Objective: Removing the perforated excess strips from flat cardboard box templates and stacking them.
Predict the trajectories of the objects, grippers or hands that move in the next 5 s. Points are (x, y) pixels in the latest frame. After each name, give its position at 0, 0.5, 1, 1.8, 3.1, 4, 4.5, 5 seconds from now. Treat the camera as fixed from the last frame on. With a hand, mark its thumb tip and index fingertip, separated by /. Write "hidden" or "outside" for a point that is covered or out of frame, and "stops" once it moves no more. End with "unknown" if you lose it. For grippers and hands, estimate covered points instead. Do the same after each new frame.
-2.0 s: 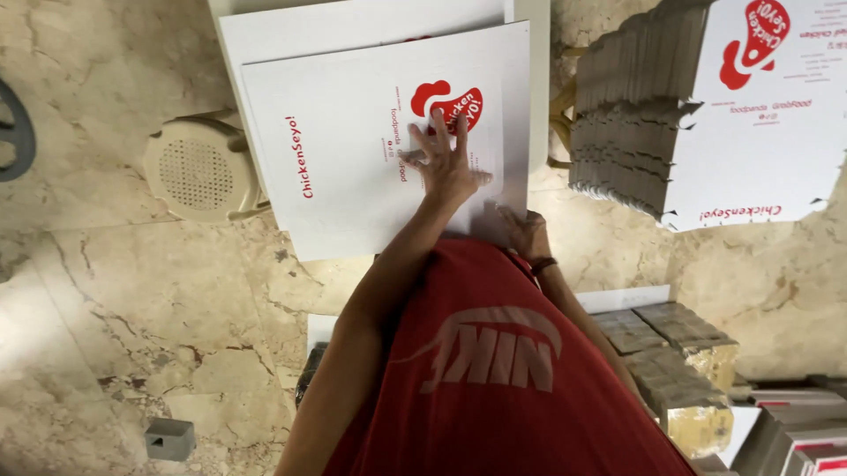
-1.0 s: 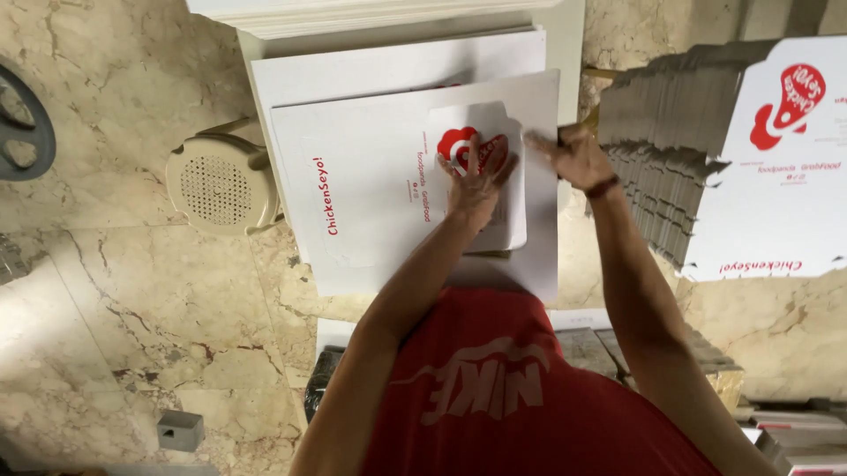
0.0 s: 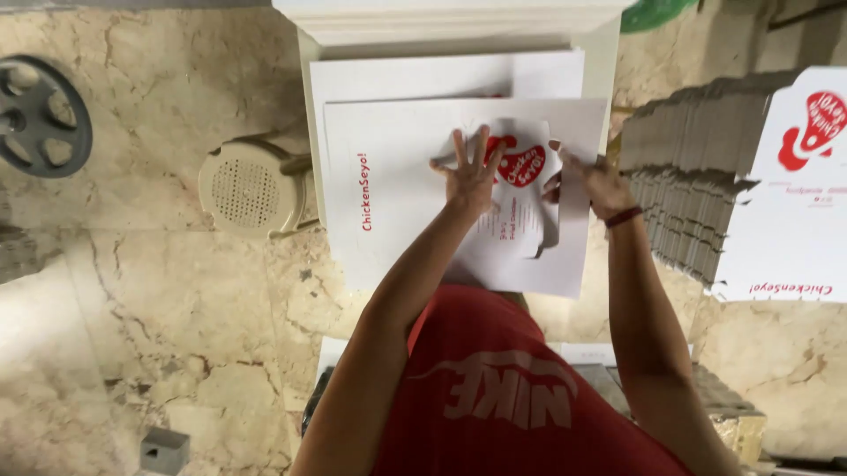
white cardboard excess border frame: (572, 212) (571, 213) (582, 187) (525, 276) (503, 266) (502, 260) (499, 267) (490, 272)
left hand: (497, 205)/(505, 140) (482, 197)/(509, 138) (490, 202)/(509, 139) (454, 240)/(500, 204) (444, 249)/(490, 210) (435, 227)/(488, 214) (426, 228)/(475, 222) (399, 246)/(450, 234)
right hand: (556, 136)/(560, 138) (514, 121)/(534, 132) (622, 202)/(613, 219) (513, 282)/(511, 271) (469, 263)/(460, 262) (464, 252)/(457, 270) (464, 274)/(464, 260) (445, 269)/(445, 266)

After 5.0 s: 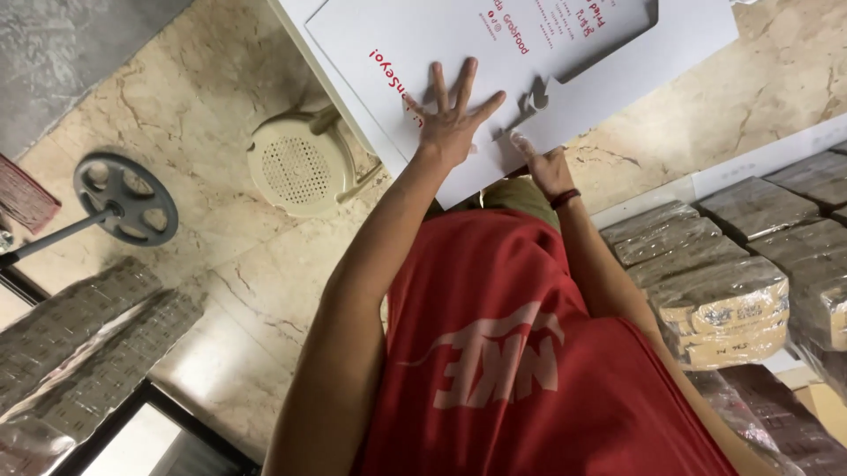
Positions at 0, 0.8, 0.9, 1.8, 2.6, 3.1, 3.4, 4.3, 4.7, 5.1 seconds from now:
white printed ChickenSeyo box template: (483, 40) (483, 30) (480, 28) (480, 37) (480, 95) (485, 102) (496, 94) (471, 39) (476, 46) (480, 45)
white cardboard excess border frame: (569, 116) (568, 112) (561, 105) (541, 127) (598, 71) outside outside outside outside outside
left hand: (450, 138)/(500, 94) (433, 119)/(499, 88) (431, 117)/(497, 86) (433, 86)/(430, 32) (431, 204)/(395, 189) (547, 204)/(547, 200) (423, 190)/(422, 184) (428, 135)/(379, 117) (605, 16)/outside (601, 10)/outside
right hand: (513, 137)/(513, 138) (515, 130)/(518, 126) (513, 127)/(514, 127) (475, 154)/(466, 153) (569, 169)/(577, 152) (669, 71)/(708, 42) (626, 125)/(632, 113) outside outside outside

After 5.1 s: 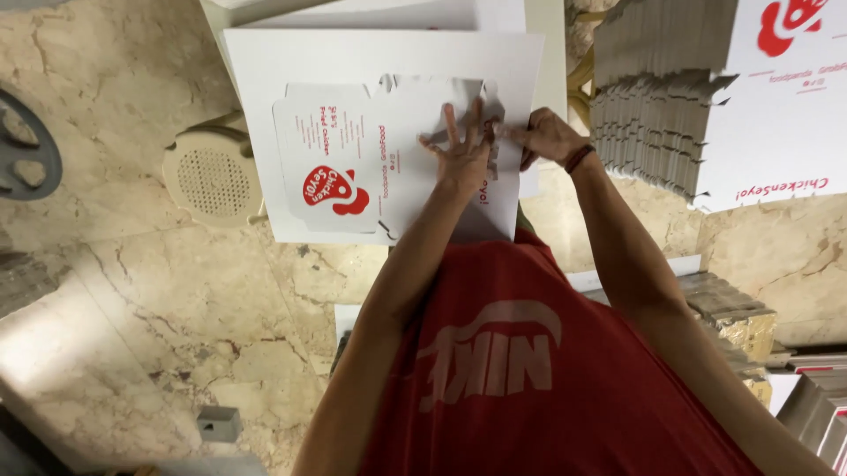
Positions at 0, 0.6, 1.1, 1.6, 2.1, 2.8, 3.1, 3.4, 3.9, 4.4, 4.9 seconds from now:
white printed ChickenSeyo box template: (390, 159) (390, 150) (393, 152) (401, 143) (402, 142) (394, 144) (398, 144) (395, 152) (402, 145) (396, 145) (403, 141)
white cardboard excess border frame: (386, 53) (387, 42) (393, 54) (524, 140) (527, 140) (519, 163) (519, 167) (517, 169) (523, 163) (511, 164) (522, 174)
left hand: (482, 167)/(495, 123) (491, 195)/(493, 139) (489, 192)/(493, 142) (500, 188)/(502, 130) (490, 187)/(503, 130) (493, 198)/(494, 141) (481, 203)/(494, 142) (483, 199)/(494, 142) (472, 196)/(496, 141) (478, 202)/(494, 136) (446, 212)/(463, 154)
right hand: (502, 130)/(510, 145) (484, 161)/(516, 156) (496, 202)/(512, 207) (517, 179)/(522, 198) (530, 183)/(522, 203) (504, 197)/(489, 226) (492, 202)/(487, 222) (492, 202)/(487, 221) (493, 197)/(489, 209) (481, 215)/(482, 223) (468, 206)/(459, 224)

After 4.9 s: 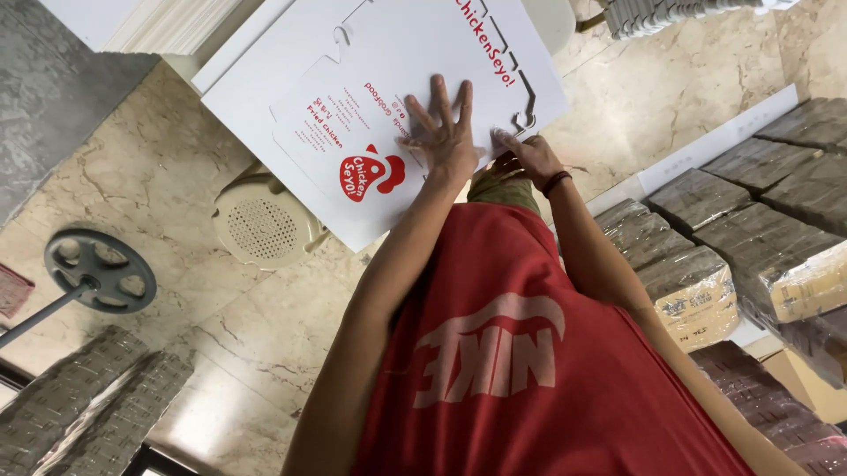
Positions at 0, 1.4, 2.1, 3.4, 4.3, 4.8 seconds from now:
white cardboard excess border frame: (536, 73) (534, 77) (527, 87) (405, 97) (396, 98) (320, 21)
left hand: (473, 154)/(465, 85) (453, 148)/(462, 75) (431, 172)/(423, 107) (342, 192)/(310, 201) (341, 214)/(303, 217) (264, 191)/(209, 212)
right hand: (492, 135)/(492, 160) (488, 144)/(496, 175) (443, 173)/(442, 188) (506, 50)/(535, 27) (511, 34)/outside outside

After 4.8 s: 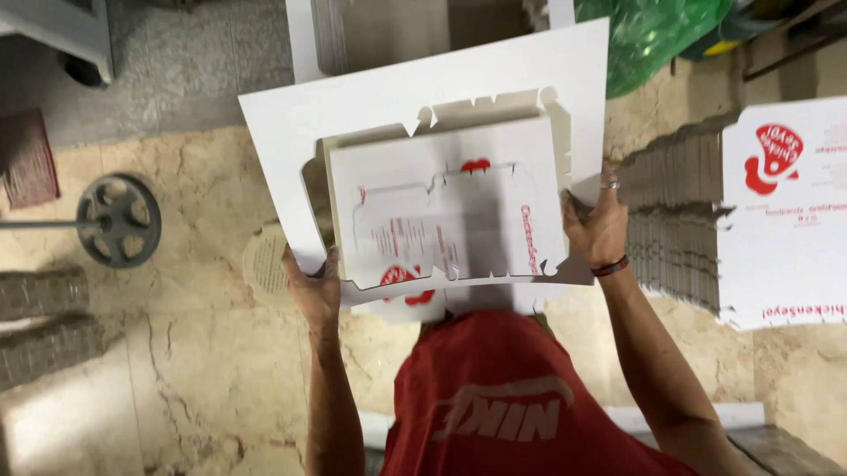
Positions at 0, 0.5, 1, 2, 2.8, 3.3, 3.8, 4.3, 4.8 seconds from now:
white printed ChickenSeyo box template: (450, 245) (450, 245) (450, 245) (448, 237) (513, 252) outside (810, 212) (776, 214) (776, 214)
white cardboard excess border frame: (437, 178) outside outside (422, 22) stops
white printed ChickenSeyo cardboard sheet: (443, 152) (443, 152) (443, 152) (443, 152) (443, 152) (443, 152) (443, 152) (443, 152) (453, 207)
left hand: (335, 246)/(292, 237) (311, 30)/(269, 13) (360, 101)/(348, 52) (406, 272)/(368, 255) (433, 257)/(424, 231) outside (786, 131)/(767, 94) (743, 130)/(727, 81) (391, 187)/(360, 168)
right hand: (565, 191)/(599, 154) outside (501, 68)/(509, 33) (515, 268)/(536, 237) (610, 283)/(613, 278) outside outside outside (557, 276)/(581, 255)

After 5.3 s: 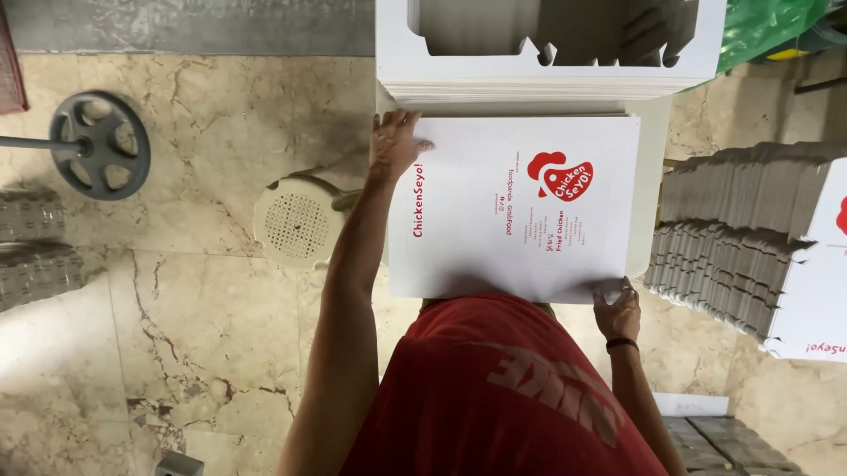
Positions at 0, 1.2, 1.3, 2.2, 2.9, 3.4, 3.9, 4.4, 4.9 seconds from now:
white printed ChickenSeyo cardboard sheet: (513, 209) (508, 204) (507, 205) (506, 207) (536, 220) (518, 224) (522, 235) (514, 230) (515, 225)
left hand: (431, 146)/(421, 113) (430, 143)/(416, 123) (428, 144)/(416, 122) (452, 131)/(452, 113) (567, 143)/(572, 127) (414, 237)/(384, 219) (485, 277)/(452, 244) (583, 255)/(577, 198) (578, 255)/(602, 202)
right hand: (596, 291)/(624, 279) (595, 290)/(624, 280) (595, 289)/(624, 280) (600, 289)/(629, 278) (618, 306)/(649, 305) (583, 305)/(574, 306) (613, 293)/(608, 293) (604, 287)/(608, 297) (621, 177)/(631, 200)

